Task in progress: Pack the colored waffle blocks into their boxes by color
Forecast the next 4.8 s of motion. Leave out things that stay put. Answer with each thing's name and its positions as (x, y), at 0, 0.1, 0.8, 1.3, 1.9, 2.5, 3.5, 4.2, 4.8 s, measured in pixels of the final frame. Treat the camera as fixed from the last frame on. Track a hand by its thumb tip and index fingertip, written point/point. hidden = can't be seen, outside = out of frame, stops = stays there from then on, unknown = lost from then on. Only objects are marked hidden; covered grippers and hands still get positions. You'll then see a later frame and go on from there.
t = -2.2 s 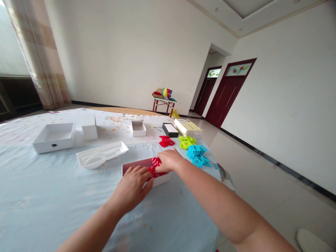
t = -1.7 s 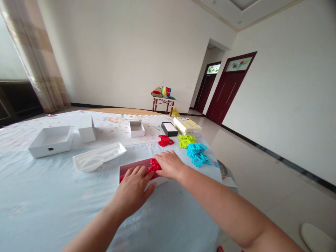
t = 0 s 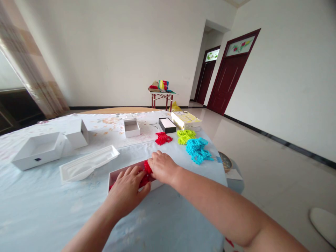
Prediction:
stack of red waffle blocks: (148, 167) (151, 167) (149, 168) (150, 171) (152, 171) stops
left hand: (149, 182)/(150, 178) (149, 183)/(149, 179) (148, 184)/(147, 181) (149, 185)/(147, 183) (149, 185)/(149, 170) (150, 188)/(149, 172) (150, 186)/(152, 174) (142, 182)/(147, 172) (150, 184)/(154, 170)
right hand: (151, 171)/(152, 165) (154, 173)/(152, 165) (151, 171)/(152, 164) (153, 179)/(151, 169) (155, 178)/(148, 165) (157, 162)/(152, 161) (155, 172)/(152, 170) (152, 158)/(151, 157) (153, 168)/(150, 166)

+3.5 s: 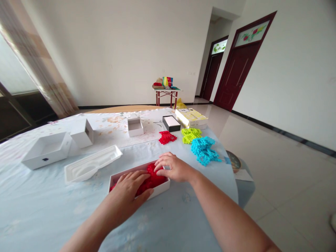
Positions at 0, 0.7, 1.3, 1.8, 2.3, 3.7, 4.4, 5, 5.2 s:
bunch of red waffle blocks: (167, 138) (167, 138) (167, 138) (167, 138) (167, 138) (164, 137) (161, 137) (164, 151) (166, 157)
left hand: (152, 190)/(154, 176) (144, 185)/(149, 174) (151, 188)/(156, 172) (137, 175)/(141, 162) (112, 174)/(117, 170) (105, 167)/(109, 165) (107, 170)/(113, 171) stops
right hand: (157, 175)/(154, 172) (154, 159)/(153, 158) (156, 170)/(152, 168) (162, 157)/(158, 155) (165, 152)/(162, 150) (162, 137)/(167, 132) (158, 143)/(162, 135) (162, 162)/(162, 149) (164, 168)/(162, 155)

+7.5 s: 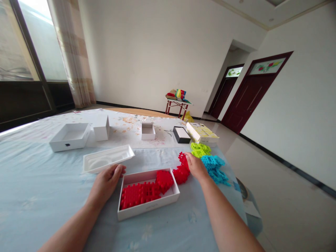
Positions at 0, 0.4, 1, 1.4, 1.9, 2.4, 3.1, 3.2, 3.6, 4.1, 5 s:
bunch of red waffle blocks: (183, 161) (182, 164) (182, 166) (183, 161) (185, 159) (182, 160) (158, 165) (151, 169) (140, 178) (136, 180) (134, 179)
right hand: (187, 156)/(183, 154) (183, 159)/(184, 161) (181, 170)/(181, 163) (183, 159)/(182, 157) (184, 159)/(184, 155) (182, 161)/(182, 152) (157, 168)/(155, 162) (149, 173)/(146, 168) (136, 186)/(134, 174) (140, 179)/(132, 179) (143, 179)/(134, 179)

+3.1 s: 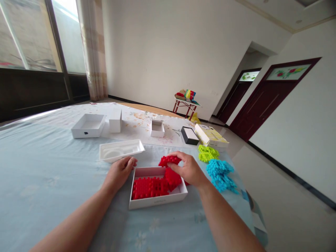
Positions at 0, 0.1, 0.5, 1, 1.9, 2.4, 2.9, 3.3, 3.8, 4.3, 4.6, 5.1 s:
bunch of red waffle blocks: (169, 162) (162, 165) (150, 172) (147, 174) stops
stack of red waffle blocks: (189, 173) (189, 173) (189, 173) (189, 173) (189, 173) (189, 173) (194, 173) (196, 175) (197, 171) (197, 171) (193, 173) (198, 168)
left hand: (135, 159)/(137, 164) (136, 159)/(138, 164) (135, 160)/(138, 165) (136, 160)/(138, 166) (137, 160)/(139, 166) (143, 165)/(145, 165) (147, 174)/(148, 174) (147, 171)/(147, 171) (145, 173)/(146, 173) stops
right hand: (170, 164)/(167, 159) (162, 168)/(159, 163) (148, 179)/(147, 167) (152, 173)/(145, 172) (154, 173)/(146, 172) (192, 162)/(189, 160) (188, 186)/(188, 166) (191, 179)/(188, 168) (200, 168)/(195, 160) (197, 170)/(191, 163) (190, 183)/(188, 170) (198, 170)/(194, 160)

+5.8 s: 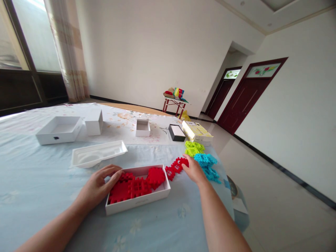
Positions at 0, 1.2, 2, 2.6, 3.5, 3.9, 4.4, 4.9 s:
stack of red waffle blocks: (181, 164) (176, 158) (177, 158) (177, 157) (140, 166) (141, 170) (142, 173) (141, 173)
right hand: (184, 164)/(182, 155) (178, 160)/(175, 150) (180, 160)/(178, 150) (178, 158)/(178, 150) (138, 168)/(137, 160) (136, 173)/(137, 168) (142, 174)/(142, 167) (143, 175)/(141, 173)

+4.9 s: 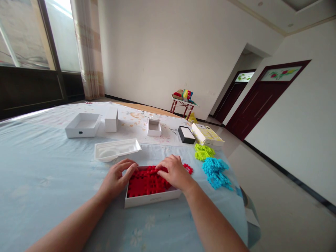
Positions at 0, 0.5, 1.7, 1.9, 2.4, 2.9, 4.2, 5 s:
red waffle block with window: (188, 169) (188, 169) (188, 169) (192, 164) (145, 159) (142, 166) (141, 170) (141, 170)
left hand: (136, 166)/(138, 173) (137, 166)/(139, 172) (133, 164)/(134, 174) (133, 164)/(135, 173) (132, 164)/(135, 174) (121, 159)/(127, 169) (133, 163)/(137, 169) (128, 160)/(134, 166)
right hand: (158, 172)/(156, 171) (160, 169)/(158, 169) (189, 175)/(186, 168) (193, 167)/(189, 164) (156, 158)/(148, 154) (150, 164)/(143, 161) (185, 165)/(182, 161) (187, 167)/(187, 164)

